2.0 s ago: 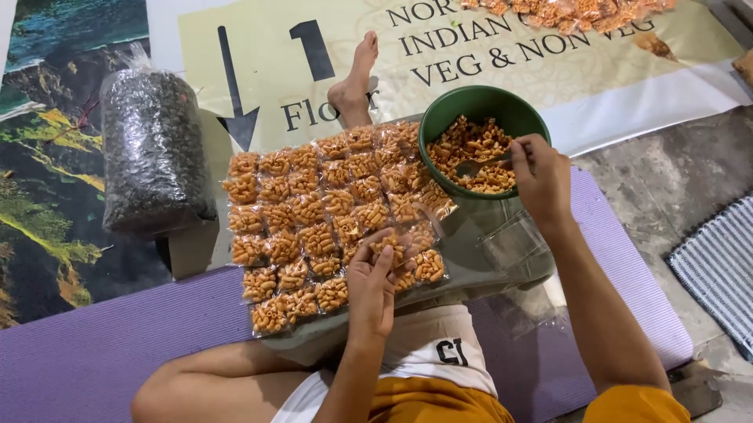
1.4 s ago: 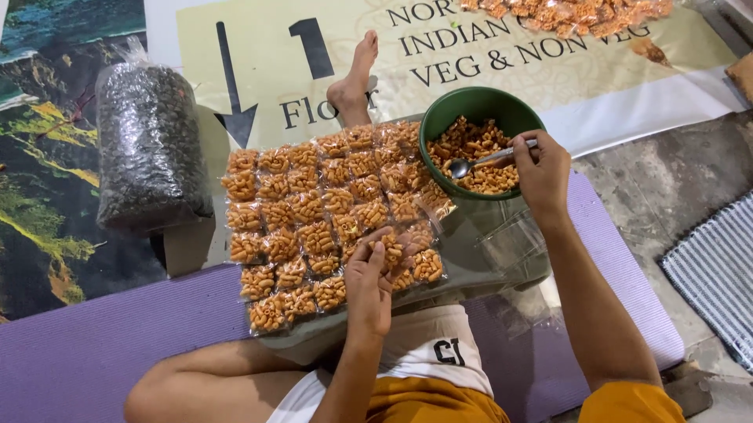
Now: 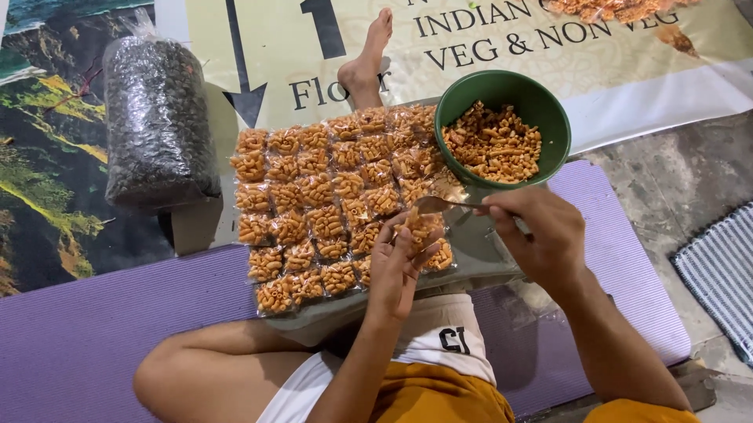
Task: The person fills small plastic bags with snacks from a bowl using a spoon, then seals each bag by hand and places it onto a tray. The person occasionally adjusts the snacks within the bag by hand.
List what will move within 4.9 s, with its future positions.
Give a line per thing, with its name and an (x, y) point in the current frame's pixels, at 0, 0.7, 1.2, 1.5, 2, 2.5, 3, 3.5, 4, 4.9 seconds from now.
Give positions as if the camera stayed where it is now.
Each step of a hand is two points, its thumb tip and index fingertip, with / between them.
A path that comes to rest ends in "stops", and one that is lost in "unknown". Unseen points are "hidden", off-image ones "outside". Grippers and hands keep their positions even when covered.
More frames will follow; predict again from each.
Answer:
metal spoon: (464, 207) (462, 216) (469, 214) (472, 217) (513, 187) (514, 141) (504, 143) (509, 139) (531, 140) (469, 209)
small clear plastic snack bag: (420, 229) (416, 235) (422, 228) (423, 228) (412, 233) (396, 236) (394, 238) (396, 236) (405, 231) (410, 228)
left hand: (403, 229)/(409, 214) (404, 229)/(411, 216) (407, 226)/(413, 212) (408, 226)/(415, 211) (404, 230)/(409, 217) (391, 237)/(393, 220) (385, 233)/(395, 216) (388, 233)/(393, 215) (398, 226)/(404, 210) (399, 227)/(405, 212)
right hand: (490, 201)/(483, 201) (496, 214)/(490, 217) (516, 222)/(502, 220) (517, 229)/(508, 227) (588, 178)/(575, 194) (541, 125)/(537, 129) (529, 124)/(522, 126) (542, 116)/(530, 121) (583, 112)/(565, 124) (500, 202)/(494, 207)

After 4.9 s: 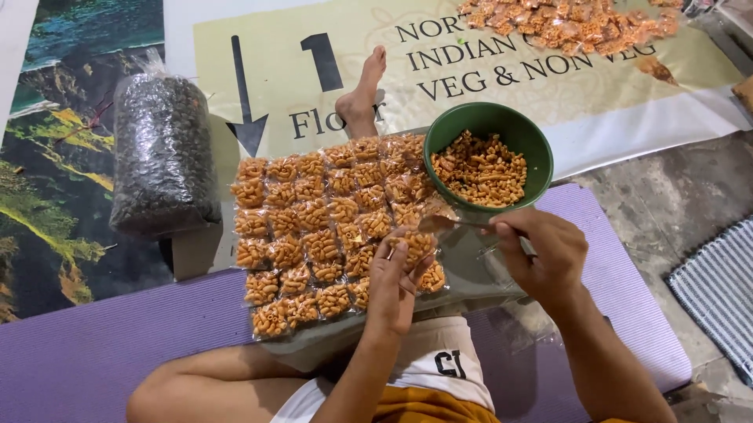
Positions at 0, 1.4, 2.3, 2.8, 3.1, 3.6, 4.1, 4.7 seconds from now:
metal spoon: (467, 224) (515, 171) (509, 139) (494, 147) (489, 153) (493, 149) (520, 136) (481, 182)
small clear plastic snack bag: (413, 244) (403, 243) (393, 257) (397, 260) (397, 259) (400, 254) (414, 236) (424, 227)
left hand: (401, 243)/(407, 229) (396, 242)/(395, 227) (380, 250)/(390, 237) (383, 253)/(392, 238) (387, 255)/(392, 239) (393, 250)/(398, 234) (404, 229)/(409, 213) (417, 230)/(415, 211)
right hand: (497, 218)/(491, 222) (574, 143)/(557, 159) (531, 118)/(527, 122) (518, 125)/(513, 131) (512, 126)/(507, 136) (519, 122)/(512, 134) (564, 97)/(551, 112) (504, 172)/(506, 163)

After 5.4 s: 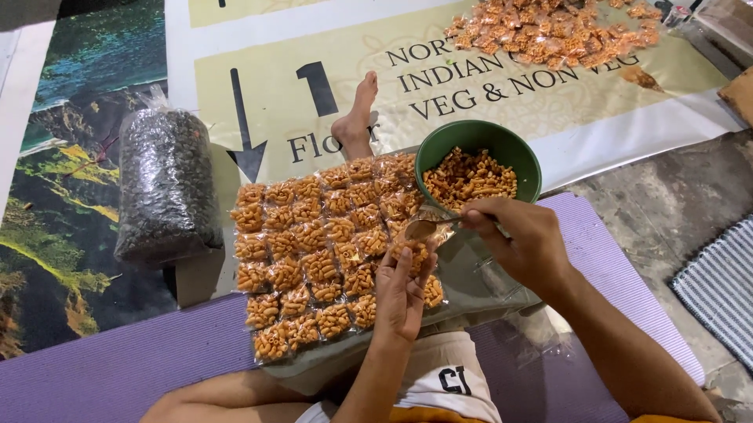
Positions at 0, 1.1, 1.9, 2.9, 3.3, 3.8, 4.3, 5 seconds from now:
metal spoon: (446, 221) (476, 181) (479, 179) (460, 205) (514, 190) (489, 212) stops
small clear plastic snack bag: (411, 253) (390, 259) (392, 257) (412, 244) (400, 235) (380, 223) (402, 234) (393, 247)
left hand: (405, 252)/(404, 234) (380, 257)/(381, 238) (385, 258)/(384, 242) (401, 247)/(400, 229) (387, 238)/(388, 217) (361, 229)/(373, 212) (387, 240)/(392, 229) (380, 233)/(386, 228)
right hand: (474, 210)/(463, 208) (491, 158)/(489, 164) (503, 152)/(495, 161) (483, 189)/(481, 193) (547, 181)/(537, 185) (495, 210)/(507, 210) (412, 232)/(404, 228) (406, 241)/(398, 237)

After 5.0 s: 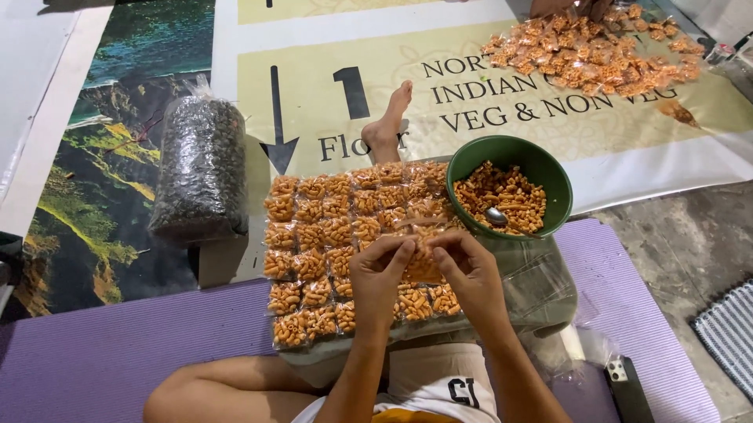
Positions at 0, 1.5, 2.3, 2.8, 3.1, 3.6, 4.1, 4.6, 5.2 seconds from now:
small clear plastic snack bag: (422, 256) (413, 273) (460, 267) (487, 275) (480, 272) stops
small clear plastic snack bag: hidden hidden hidden hidden hidden hidden (536, 285) (547, 280) (464, 313)
left hand: (411, 240)/(417, 236) (408, 280)/(400, 273) (453, 273)/(440, 268) (460, 295)/(460, 283) (457, 320)/(455, 308) (459, 324)/(462, 315) (461, 330)/(465, 321) (462, 334)/(466, 327) (456, 311)/(470, 303)
right hand: (435, 251)/(428, 247) (441, 262)/(417, 260) (460, 272)/(461, 261) (492, 276)/(497, 273) (484, 270)/(491, 261) (479, 268)/(485, 263) (517, 307)/(534, 294) (541, 299)/(541, 294) (461, 344)/(463, 331)

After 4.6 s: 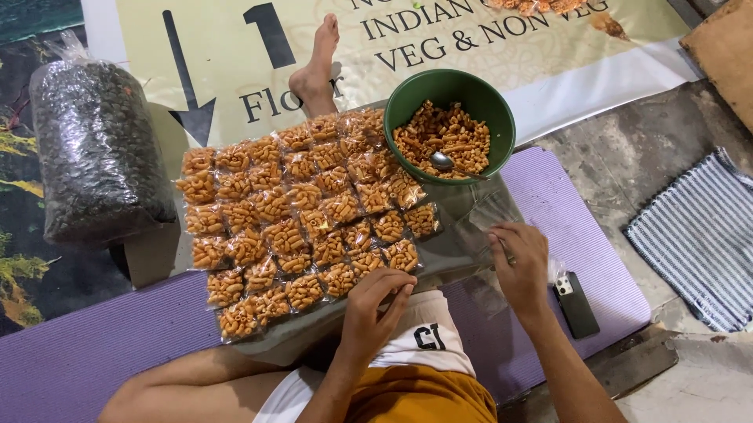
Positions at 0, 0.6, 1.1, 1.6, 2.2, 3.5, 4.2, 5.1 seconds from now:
metal spoon: (462, 172) (462, 172) (462, 172) (462, 172) (462, 172) (462, 172) (463, 142) (458, 129)
small clear plastic snack bag: (494, 219) (414, 267) (424, 276) (418, 273) (419, 271) (405, 255) stops
left hand: (412, 291)/(415, 283) (405, 267)/(418, 256) (426, 274)/(431, 274) (421, 279)/(422, 282) (401, 276)/(402, 269) (381, 271)/(380, 268) stops
right hand: (489, 239)/(489, 234) (413, 298)/(414, 286) (431, 260)/(427, 265) (422, 281)/(420, 269) (443, 248)/(439, 253) (474, 157)/(480, 160) (465, 144)/(458, 133) (473, 120)/(467, 116)

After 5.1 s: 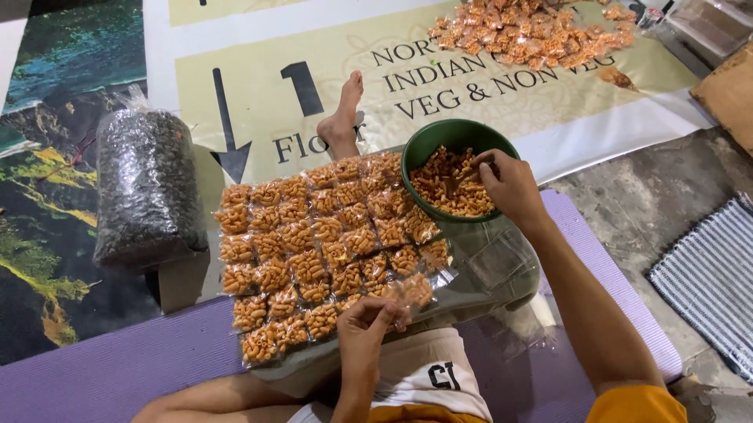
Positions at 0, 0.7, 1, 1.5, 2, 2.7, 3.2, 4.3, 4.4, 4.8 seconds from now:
metal spoon: (468, 176) (474, 173) (481, 167) (478, 195) (441, 240) (499, 157) (470, 156) (478, 154) (478, 154) (487, 151)
small clear plastic snack bag: (416, 290) (416, 290) (405, 281) (398, 271) (406, 266) (389, 268) (383, 269) (390, 269) (390, 269) (393, 263)
left hand: (393, 306)/(395, 305) (392, 306)/(392, 305) (387, 292)/(388, 288) (388, 279)/(388, 274) (393, 272)/(398, 260) (377, 272)/(381, 263) (375, 276)/(375, 268) (381, 276)/(382, 263) (382, 275)/(384, 262) (384, 268)/(386, 255)
right hand: (482, 169)/(476, 165) (494, 165)/(485, 162) (510, 154)/(501, 152) (508, 173)/(500, 172) (465, 245)/(456, 232) (530, 147)/(520, 146) (482, 153)/(481, 147) (500, 142)/(493, 142) (499, 139)/(493, 141) (515, 134)/(506, 137)

